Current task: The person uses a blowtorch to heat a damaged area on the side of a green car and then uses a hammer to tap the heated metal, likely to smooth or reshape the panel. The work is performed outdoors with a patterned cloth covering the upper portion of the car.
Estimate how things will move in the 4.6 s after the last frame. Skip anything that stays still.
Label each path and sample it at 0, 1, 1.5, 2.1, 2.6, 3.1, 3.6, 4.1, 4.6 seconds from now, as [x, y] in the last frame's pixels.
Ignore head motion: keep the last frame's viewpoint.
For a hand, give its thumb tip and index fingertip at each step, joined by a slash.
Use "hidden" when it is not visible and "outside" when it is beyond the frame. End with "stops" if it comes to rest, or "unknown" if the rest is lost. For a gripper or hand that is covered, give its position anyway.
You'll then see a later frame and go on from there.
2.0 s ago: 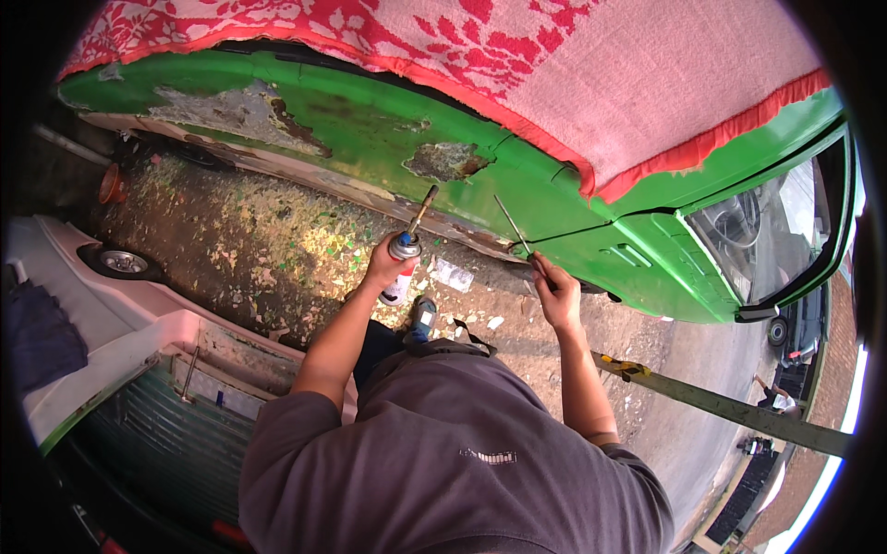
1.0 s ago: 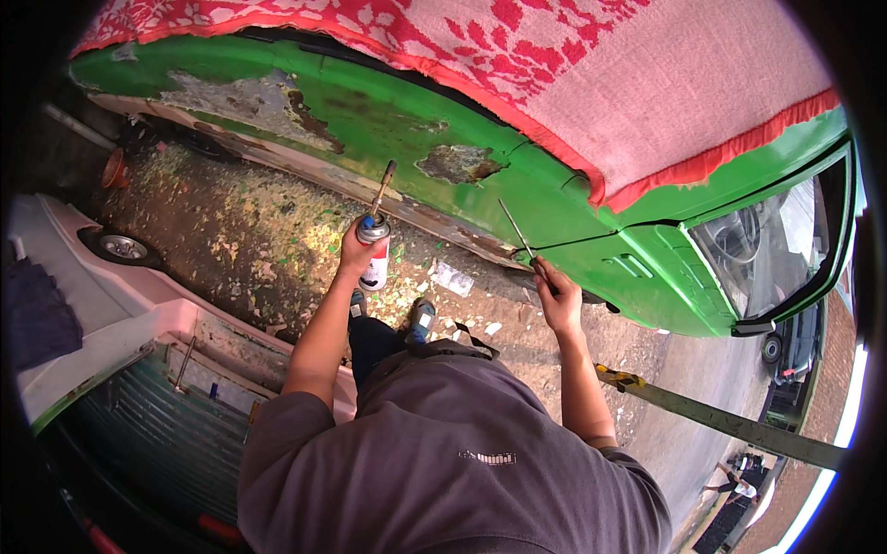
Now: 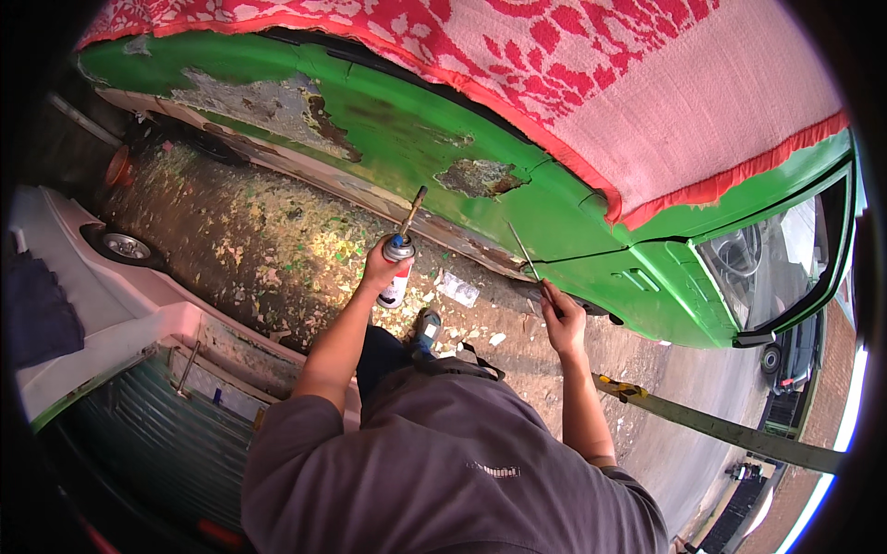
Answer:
blowtorch with gas canister: [398, 249] [407, 260] [411, 257] [392, 255] [378, 244] [381, 242] [374, 241] [397, 239] [423, 227]
thin metal scraper tool with dark handle: [531, 266] [499, 252] [495, 247] [489, 241] [485, 238] [486, 239] [491, 241] [503, 246] [525, 251]
left hand: [411, 260]/[403, 241] [419, 270]/[412, 250] [424, 269]/[416, 249] [405, 265]/[395, 243] [392, 255]/[382, 231] [393, 254]/[384, 231] [387, 252]/[379, 233] [410, 255]/[403, 227] [435, 248]/[430, 213]
right hand: [544, 300]/[548, 279] [512, 284]/[513, 264] [507, 275]/[507, 257] [505, 272]/[505, 253] [498, 268]/[499, 248] [499, 272]/[501, 252] [503, 277]/[506, 257] [513, 282]/[518, 260] [532, 289]/[537, 268]

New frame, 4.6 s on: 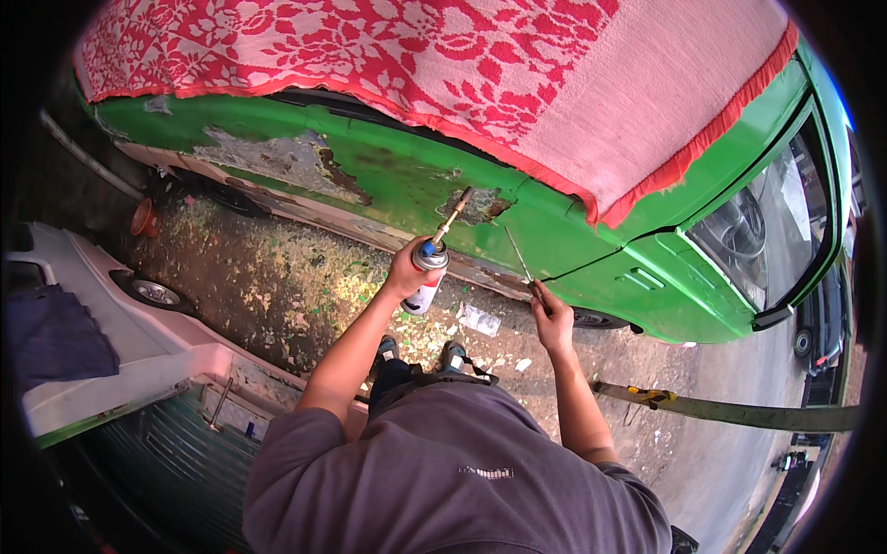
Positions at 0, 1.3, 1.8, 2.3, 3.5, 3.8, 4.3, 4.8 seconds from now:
blowtorch with gas canister: [430, 256] [423, 256] [420, 256] [405, 255] [359, 252] [346, 248] [331, 225] [329, 221]
thin metal scraper tool with dark handle: [525, 267] [526, 259] [528, 258] [519, 254] [469, 244] [458, 243] [449, 238] [446, 237]
left hand: [442, 273]/[435, 243] [436, 270]/[428, 242] [434, 268]/[426, 242] [418, 268]/[408, 241] [370, 265]/[364, 239] [356, 259]/[351, 237] [339, 236]/[336, 215] [337, 230]/[334, 209]
right hand: [536, 301]/[539, 282] [538, 289]/[539, 271] [539, 289]/[540, 270] [532, 287]/[534, 267] [479, 276]/[481, 255] [469, 273]/[471, 253] [459, 271]/[461, 250] [455, 272]/[459, 251]

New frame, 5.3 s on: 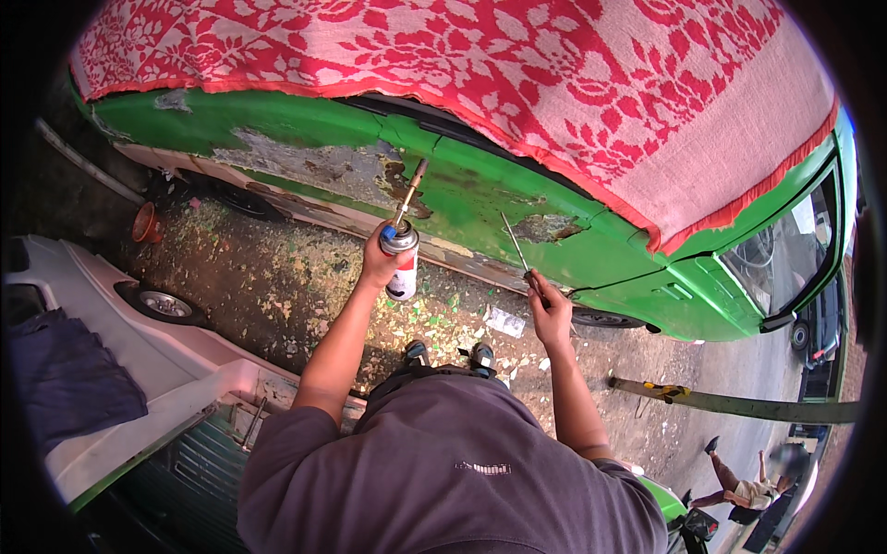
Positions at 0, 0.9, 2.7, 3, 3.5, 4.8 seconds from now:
blowtorch with gas canister: [399, 240] [432, 254] [499, 288] [453, 291] [422, 270] [402, 261]
thin metal scraper tool with dark handle: [523, 259] [544, 263] [583, 281] [544, 275] [542, 265] [522, 263]
left hand: [411, 251]/[402, 226] [444, 267]/[435, 240] [513, 302]/[499, 272] [471, 300]/[451, 277] [439, 278]/[422, 259] [417, 269]/[403, 252]
right hand: [532, 292]/[535, 272] [552, 295]/[555, 276] [594, 314]/[597, 292] [566, 306]/[564, 286] [559, 294]/[557, 275] [539, 292]/[538, 272]

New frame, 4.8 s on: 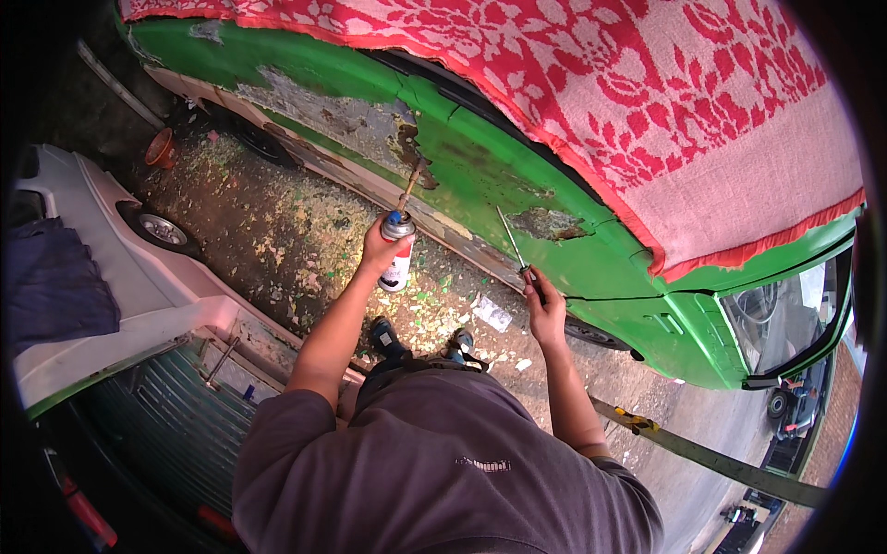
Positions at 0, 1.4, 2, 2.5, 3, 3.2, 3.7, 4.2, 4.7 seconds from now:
blowtorch with gas canister: [398, 227] [416, 238] [423, 243] [426, 245] [432, 248] [432, 249] [432, 250] [419, 240] [418, 240]
thin metal scraper tool with dark handle: [518, 255] [525, 256] [527, 259] [529, 261] [534, 264] [536, 267] [539, 267] [534, 262] [530, 259]
left hand: [412, 238]/[402, 218] [430, 251]/[421, 230] [435, 255]/[428, 234] [438, 258]/[431, 235] [444, 261]/[436, 239] unknown
right hand: [529, 288]/[533, 268] [534, 289]/[539, 270] [536, 292]/[541, 273] [538, 293]/[543, 275] [542, 298]/[547, 279] [543, 300]/[548, 281] [548, 300]/[553, 281] [544, 294]/[547, 276] [540, 293]/[544, 274]

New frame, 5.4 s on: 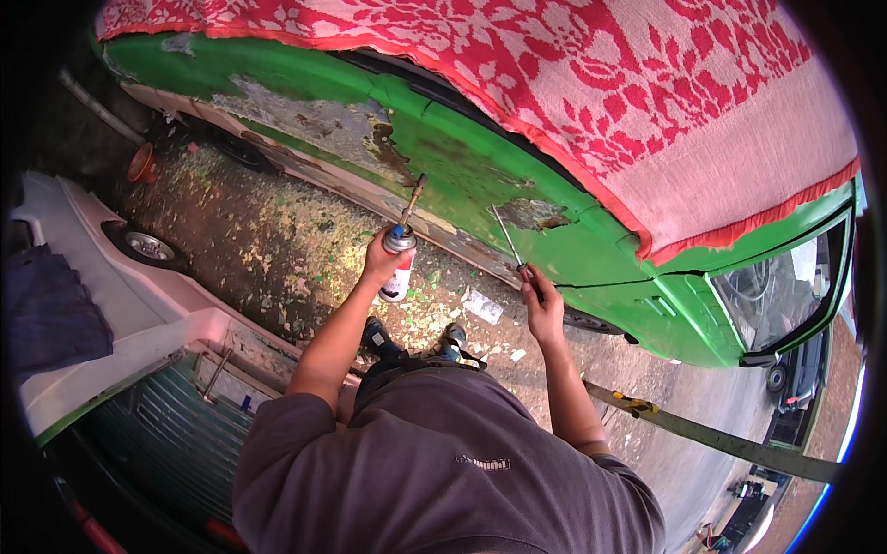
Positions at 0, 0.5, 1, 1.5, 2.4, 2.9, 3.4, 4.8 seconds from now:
blowtorch with gas canister: [399, 240] [420, 248] [440, 247] [439, 239] [449, 245] [444, 246] [452, 250] [470, 253]
thin metal scraper tool with dark handle: [514, 253] [526, 259] [537, 265] [541, 262] [544, 264] [549, 267] [554, 270] [561, 275]
left hand: [412, 251]/[403, 231] [433, 261]/[423, 238] [454, 262]/[444, 234] [453, 254]/[442, 224] [462, 260]/[452, 230] [457, 260]/[446, 230] [465, 266]/[455, 237] [484, 269]/[475, 238]
right hand: [526, 286]/[529, 266] [536, 293]/[539, 273] [547, 297]/[551, 278] [550, 294]/[553, 276] [552, 296]/[556, 278] [557, 301]/[560, 282] [562, 305]/[565, 286] [567, 307]/[571, 288]

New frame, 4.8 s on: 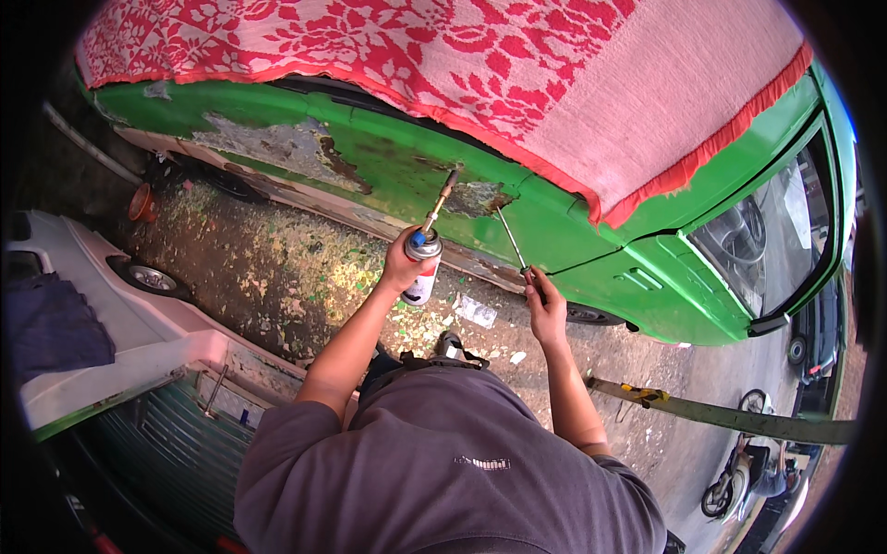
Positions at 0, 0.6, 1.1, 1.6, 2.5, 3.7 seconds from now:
blowtorch with gas canister: [423, 245] [418, 248] [439, 252] [411, 242] [340, 268] [271, 277]
thin metal scraper tool with dark handle: [520, 256] [519, 256] [532, 260] [524, 255] [367, 235] [275, 232]
left hand: [437, 259]/[428, 231] [432, 263]/[422, 236] [452, 266]/[443, 238] [426, 254]/[414, 231] [353, 281]/[326, 257] [287, 291]/[265, 281]
right hand: [530, 288]/[533, 269] [530, 288]/[532, 270] [542, 294]/[544, 276] [536, 287]/[538, 269] [374, 270]/[396, 270] [281, 266]/[292, 263]

